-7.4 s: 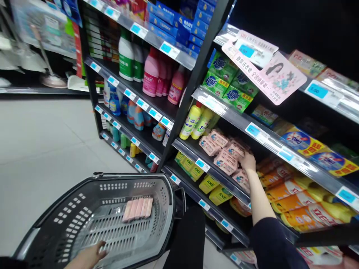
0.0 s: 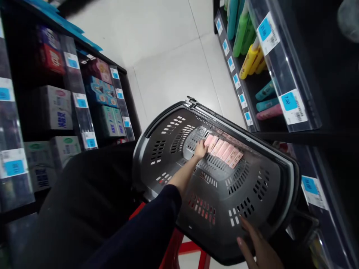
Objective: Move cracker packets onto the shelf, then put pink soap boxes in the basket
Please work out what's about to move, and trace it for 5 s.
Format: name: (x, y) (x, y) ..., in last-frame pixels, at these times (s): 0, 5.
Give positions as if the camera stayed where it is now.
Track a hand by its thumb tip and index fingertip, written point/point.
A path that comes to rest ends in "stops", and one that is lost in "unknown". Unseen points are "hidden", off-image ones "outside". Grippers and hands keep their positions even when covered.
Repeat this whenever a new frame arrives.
left hand: (208, 145)/(206, 141) (204, 151)/(200, 147)

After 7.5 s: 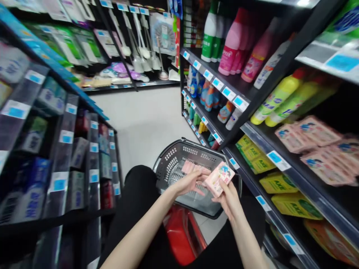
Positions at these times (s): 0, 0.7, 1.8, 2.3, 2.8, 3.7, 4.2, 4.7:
pink soap box: (219, 179) (183, 162) stops
pink soap box: hidden hidden hidden (320, 155) (341, 174) (236, 180) (182, 162) (181, 161)
left hand: (204, 168)/(212, 175) (184, 162)/(181, 162) unknown
right hand: (218, 178)/(218, 177) (217, 184)/(217, 185) (227, 167)/(224, 165) (324, 164)/(333, 158) (339, 180)/(333, 174) (235, 178)/(230, 178) (201, 190)/(202, 190) (202, 201)/(200, 199)

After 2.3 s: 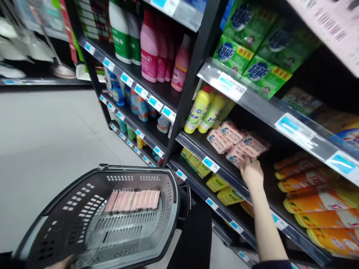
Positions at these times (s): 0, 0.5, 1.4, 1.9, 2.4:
pink soap box: (238, 156) (245, 177) (168, 218) (102, 211) (111, 201)
right hand: (242, 163)/(245, 156) (245, 182)/(244, 175) (169, 213)/(165, 214) (138, 239)/(141, 237) (142, 253)/(141, 250)

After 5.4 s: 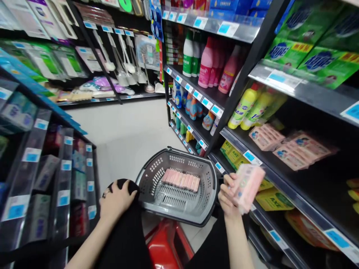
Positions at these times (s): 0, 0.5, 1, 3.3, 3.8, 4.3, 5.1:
pink soap box: (247, 187) (202, 192) (191, 187) (193, 196) (193, 196) (193, 196) hidden
pink soap box: (291, 157) hidden hidden (284, 150) (291, 159) (327, 213) (191, 192)
right hand: (243, 180)/(225, 173) (200, 193)/(202, 195) (189, 196)/(192, 197) (288, 156)/(297, 149) (292, 163)/(298, 158) (313, 198)/(288, 194) (193, 193)/(195, 195)

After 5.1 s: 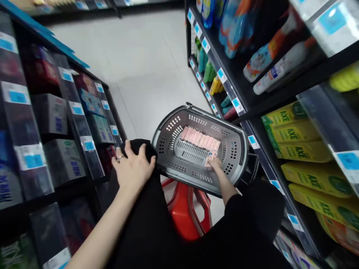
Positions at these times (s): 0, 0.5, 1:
left hand: (154, 156)/(145, 147) (159, 146)/(148, 135) (158, 149)/(148, 135)

